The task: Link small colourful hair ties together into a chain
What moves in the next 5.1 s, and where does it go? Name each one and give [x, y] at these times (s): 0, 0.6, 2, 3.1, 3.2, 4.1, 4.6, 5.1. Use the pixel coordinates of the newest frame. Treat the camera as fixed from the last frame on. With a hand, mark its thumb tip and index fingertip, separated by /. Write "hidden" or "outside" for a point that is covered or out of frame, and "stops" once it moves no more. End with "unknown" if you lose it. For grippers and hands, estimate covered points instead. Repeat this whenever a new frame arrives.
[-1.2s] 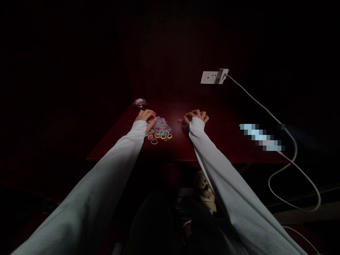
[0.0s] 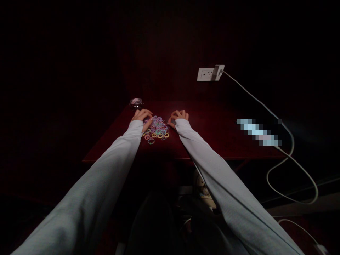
small pink hair tie: hidden hidden hidden hidden hidden [163, 120] [178, 119] hidden
right hand: [167, 122]/[168, 123] [167, 120]/[168, 122] [157, 119]/[158, 120] [156, 120]/[158, 122] [156, 120]/[158, 122] [161, 120]/[162, 123] [177, 113]/[176, 117] [161, 117]/[162, 119]

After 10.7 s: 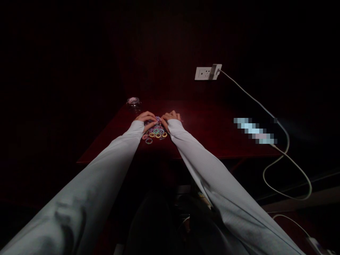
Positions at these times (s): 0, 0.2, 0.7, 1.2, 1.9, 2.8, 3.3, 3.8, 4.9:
small pink hair tie: [161, 119] [162, 118] [168, 115] [161, 117] [180, 114] [181, 113] hidden hidden hidden
left hand: [157, 122]/[156, 122] [158, 123]/[155, 123] [157, 122]/[156, 123] [157, 121]/[156, 122] [152, 117]/[152, 118] [145, 111]/[148, 113] [150, 114]/[157, 120] [145, 110]/[155, 113] [154, 124]/[154, 118]
right hand: [158, 118]/[159, 121] [159, 117]/[160, 121] [167, 112]/[168, 116] [158, 116]/[160, 118] [181, 109]/[181, 114] [185, 108]/[181, 114] [164, 115]/[162, 117] [163, 119]/[162, 120] [164, 120]/[162, 121]

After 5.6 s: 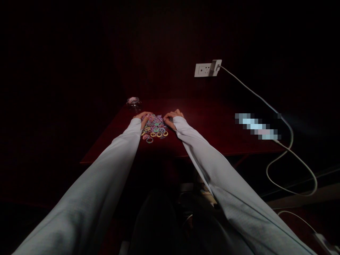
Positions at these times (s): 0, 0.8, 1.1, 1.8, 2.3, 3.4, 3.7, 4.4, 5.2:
left hand: [150, 115]/[151, 115] [149, 110]/[156, 115] [149, 112]/[156, 114] [152, 119]/[153, 123] stops
right hand: [165, 120]/[163, 121] [160, 119]/[159, 125] [161, 117]/[159, 123] [161, 118]/[158, 114] [155, 118]/[156, 118] [156, 117]/[157, 119] [158, 117]/[157, 117] [157, 119]/[154, 115] [157, 113]/[157, 114]

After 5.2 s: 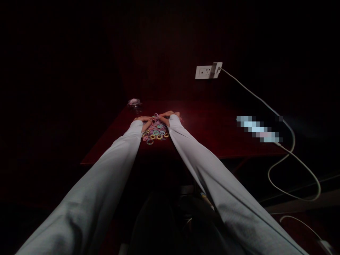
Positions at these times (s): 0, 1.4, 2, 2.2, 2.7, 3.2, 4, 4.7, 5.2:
right hand: [158, 115]/[158, 116] [155, 114]/[155, 118] [154, 116]/[155, 119] [154, 116]/[155, 118] [155, 117]/[154, 118] [158, 114]/[159, 119] [157, 125]/[159, 125] [154, 121]/[156, 123] [152, 124]/[154, 122]

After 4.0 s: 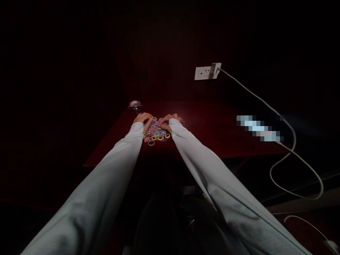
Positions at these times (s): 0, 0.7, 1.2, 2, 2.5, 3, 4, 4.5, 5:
right hand: [158, 126]/[159, 126] [155, 122]/[156, 124] [152, 125]/[154, 124] [153, 125]/[154, 126] [151, 126]/[154, 126] [152, 123]/[154, 125] stops

